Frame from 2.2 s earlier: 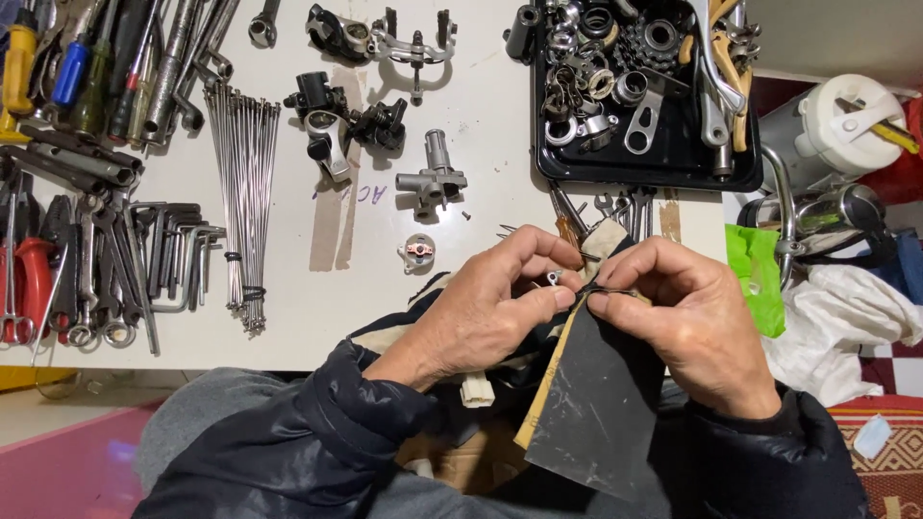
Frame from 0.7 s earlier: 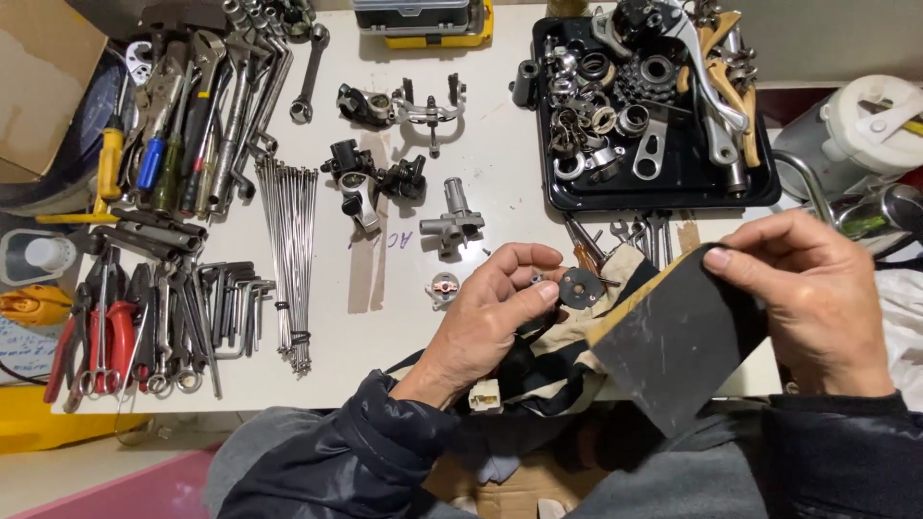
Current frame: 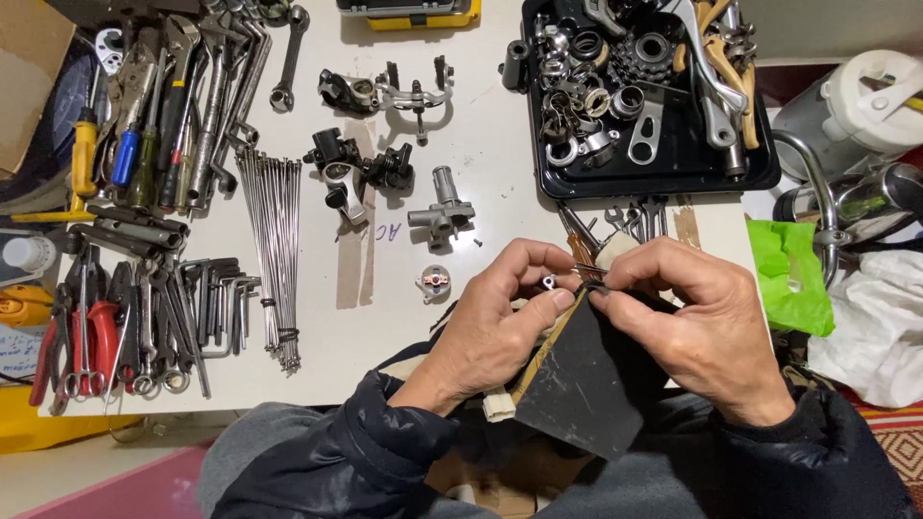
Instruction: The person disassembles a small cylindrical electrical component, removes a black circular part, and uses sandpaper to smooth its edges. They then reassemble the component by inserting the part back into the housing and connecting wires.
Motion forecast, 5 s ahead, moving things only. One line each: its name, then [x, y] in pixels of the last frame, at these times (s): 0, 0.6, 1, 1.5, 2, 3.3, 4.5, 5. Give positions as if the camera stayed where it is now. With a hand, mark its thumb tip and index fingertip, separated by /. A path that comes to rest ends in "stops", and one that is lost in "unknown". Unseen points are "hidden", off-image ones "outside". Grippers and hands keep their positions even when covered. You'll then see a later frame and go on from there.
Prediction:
dark sandpaper sheet: [591, 375] [593, 387] [596, 395] [596, 396] [598, 403] [590, 414] stops
left hand: [566, 294]/[570, 267] [566, 300]/[571, 273] [565, 302]/[571, 280] [565, 312]/[569, 279] [564, 307]/[565, 274] [561, 306]/[555, 278] [559, 308]/[559, 284] [552, 298]/[549, 266]
right hand: [597, 294]/[611, 297] [592, 295]/[595, 285] [594, 298]/[605, 293] [593, 302]/[604, 294] [592, 306]/[604, 294] [588, 318]/[602, 311] [587, 313]/[602, 305] [598, 314]/[616, 304]

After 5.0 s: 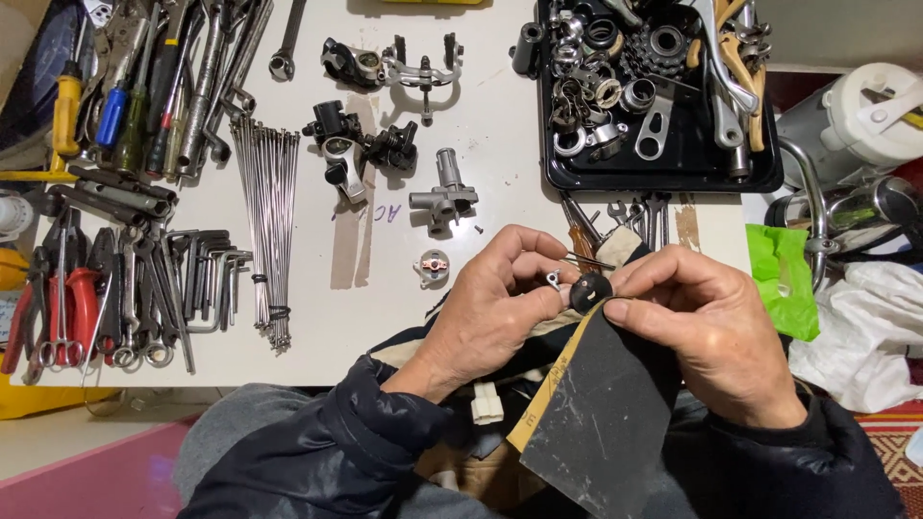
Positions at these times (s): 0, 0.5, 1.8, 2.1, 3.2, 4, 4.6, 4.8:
dark sandpaper sheet: [598, 415] [584, 410] [578, 409] [571, 422] [577, 466] [593, 477] [543, 454] [538, 451]
black contact disc with wires: [590, 293] [589, 290] [588, 304] [585, 307] [583, 311] [583, 304] [584, 316] [582, 329]
left hand: [564, 293]/[564, 260] [568, 298]/[567, 265] [566, 312]/[569, 285] [565, 316]/[570, 289] [556, 308]/[566, 274] [556, 301]/[564, 274] [561, 325]/[577, 298] [559, 334]/[575, 307]
right hand: [609, 311]/[628, 302] [599, 301]/[612, 293] [591, 313]/[609, 313] [589, 319]/[607, 322] [611, 334]/[628, 332] [618, 338]/[636, 336] [593, 330]/[608, 324] [589, 341]/[601, 341]

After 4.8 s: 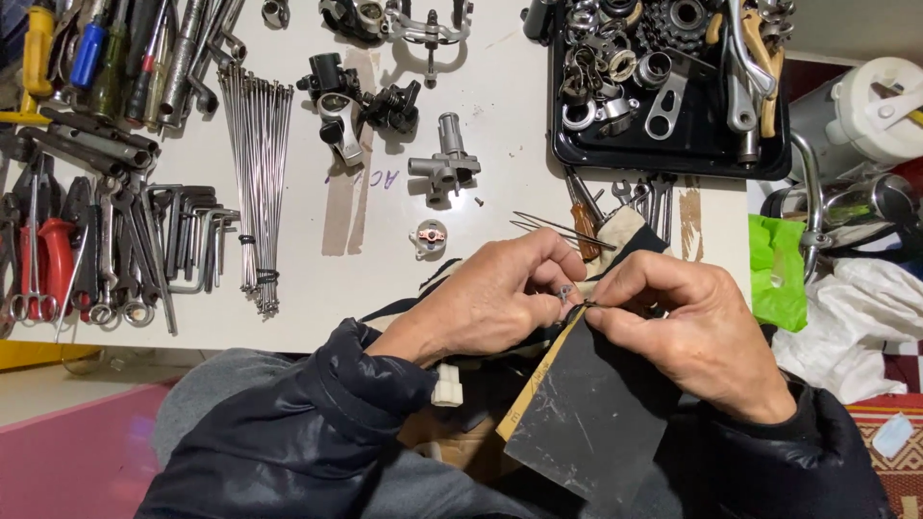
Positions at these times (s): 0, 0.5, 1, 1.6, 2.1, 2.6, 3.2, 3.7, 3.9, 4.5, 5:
dark sandpaper sheet: [594, 409] [580, 403] [697, 269] [720, 254] [716, 240] [702, 256] [696, 252] stops
black contact disc with wires: [584, 303] [581, 292] [558, 247] [555, 225] [564, 224] [568, 228] [577, 299] [570, 299] [572, 300] [577, 297] [561, 282]
black and cream striped cloth: [512, 358] [512, 358] [512, 358] [512, 358] [512, 358] [512, 358] [559, 349] [539, 360] [544, 365] [541, 356] [408, 307]
left hand: [560, 307]/[578, 280] [572, 301]/[578, 278] [536, 255]/[549, 212] [541, 234]/[542, 202] [550, 231]/[550, 202] [553, 236]/[553, 206] [561, 305]/[570, 280] [557, 305]/[566, 286] [556, 315]/[571, 294] [563, 303]/[570, 272] [551, 287]/[552, 268]
right hand: [590, 316]/[602, 316] [593, 300]/[608, 298] [754, 207]/[782, 201] [782, 220]/[801, 212] [789, 239]/[809, 227] [738, 229]/[772, 223] [638, 299]/[638, 286] [576, 310]/[575, 297] [577, 292]/[585, 283] [611, 271]/[619, 262] [556, 309]/[560, 261]

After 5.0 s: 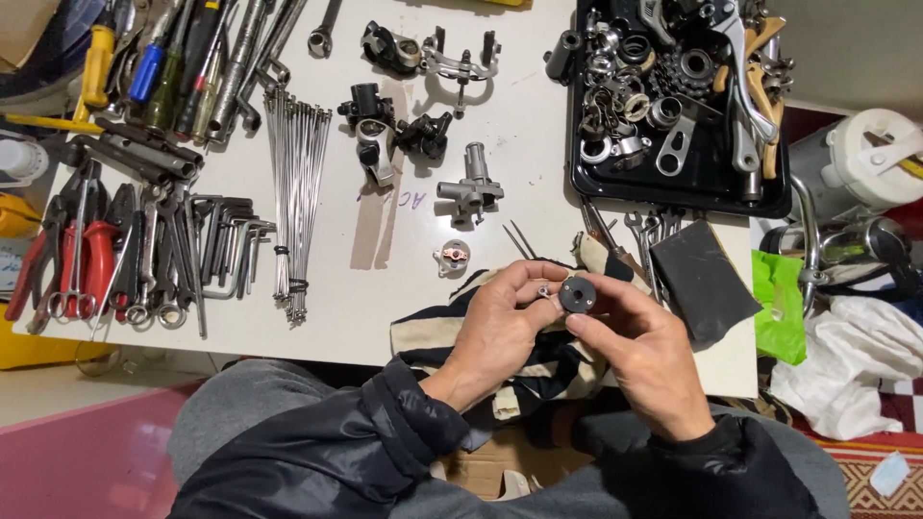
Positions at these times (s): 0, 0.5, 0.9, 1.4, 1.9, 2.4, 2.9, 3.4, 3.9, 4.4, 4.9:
black contact disc with wires: [577, 296] [558, 281] [531, 277] [529, 270] [524, 262] [515, 265] [518, 262] stops
round metal housing with copper contact: [453, 255] [453, 255] [453, 255] [453, 255] [453, 255] [445, 250] [452, 250] [483, 260] [494, 270] [496, 268] [501, 267]
left hand: [568, 299]/[569, 282] [541, 294]/[547, 276] [522, 285]/[525, 272] [516, 297]/[523, 263] [461, 282]/[431, 225] [451, 273]/[442, 223] [459, 265]/[452, 227] [494, 279]/[488, 239] [511, 291]/[492, 259] [517, 297]/[512, 244] [500, 288]/[513, 233]
right hand: [572, 320]/[576, 277] [560, 302]/[556, 269] [541, 298]/[535, 282] [538, 298]/[535, 280] [537, 283]/[538, 270] [526, 281]/[529, 277] [528, 275]/[529, 274] [533, 276]/[531, 272] stops

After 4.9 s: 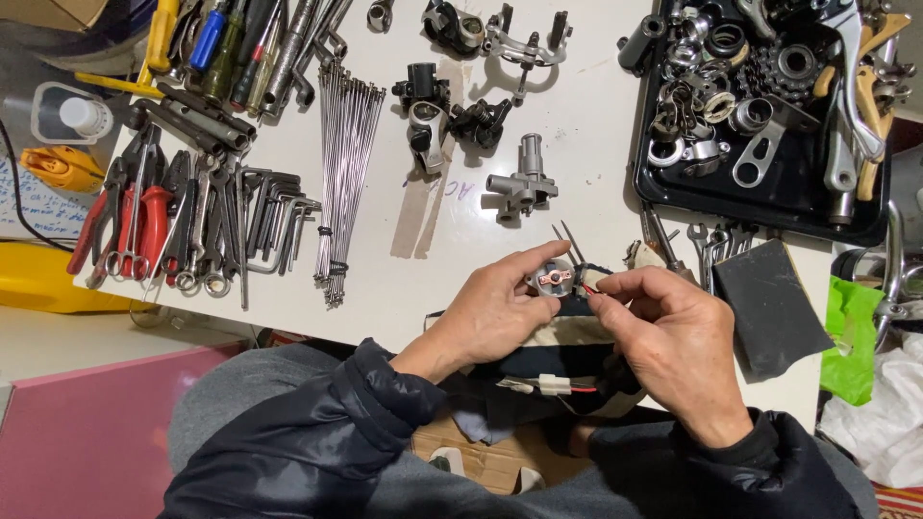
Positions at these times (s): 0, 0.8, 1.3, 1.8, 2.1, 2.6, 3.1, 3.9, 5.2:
round metal housing with copper contact: [555, 278] [554, 280] [553, 285] [558, 288] [564, 280] [560, 296] [548, 298] [549, 296] [557, 288]
left hand: [553, 302]/[572, 243] [567, 309]/[574, 254] [574, 312]/[583, 262] [570, 315]/[582, 270] [565, 297]/[585, 264] [566, 277]/[575, 269] [559, 265]/[569, 270] [545, 282]/[571, 271] [562, 285]/[579, 263]
right hand: [594, 298]/[594, 292] [600, 295]/[611, 282] [597, 296]/[608, 284] [597, 301]/[607, 287] [601, 299]/[606, 286] [586, 298]/[596, 284] [585, 301]/[580, 276] [585, 302]/[582, 280] [593, 296]/[596, 276]

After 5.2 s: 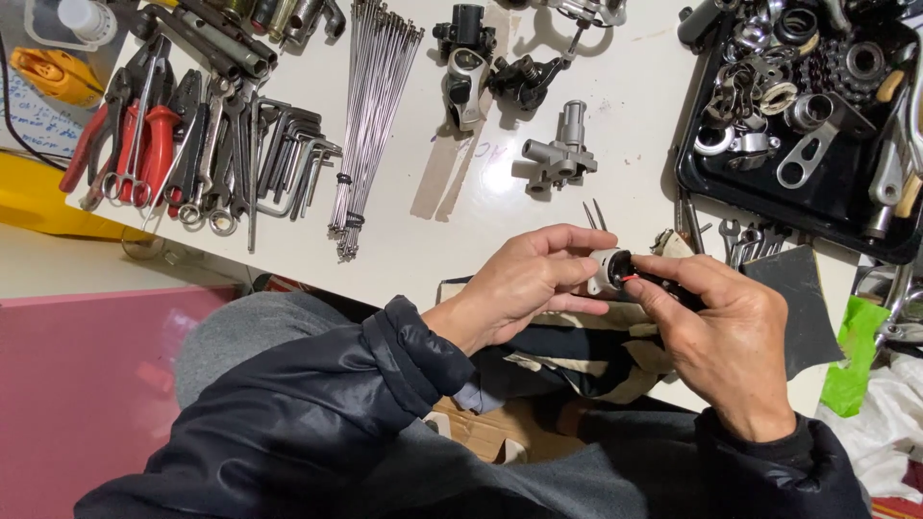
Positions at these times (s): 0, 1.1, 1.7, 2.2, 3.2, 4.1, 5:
black contact disc with wires: [622, 268] [653, 260] [671, 260] [662, 261] [657, 265] [651, 272] [636, 278]
round metal housing with copper contact: [603, 270] [616, 267] [618, 265] [619, 265] [620, 268] [623, 271] [616, 276]
right hand: [630, 282]/[635, 262] [660, 278]/[661, 258] [684, 281]/[686, 266] [676, 280]/[675, 273] [665, 277]/[667, 283] [651, 284]/[663, 299] [640, 286]/[642, 304]

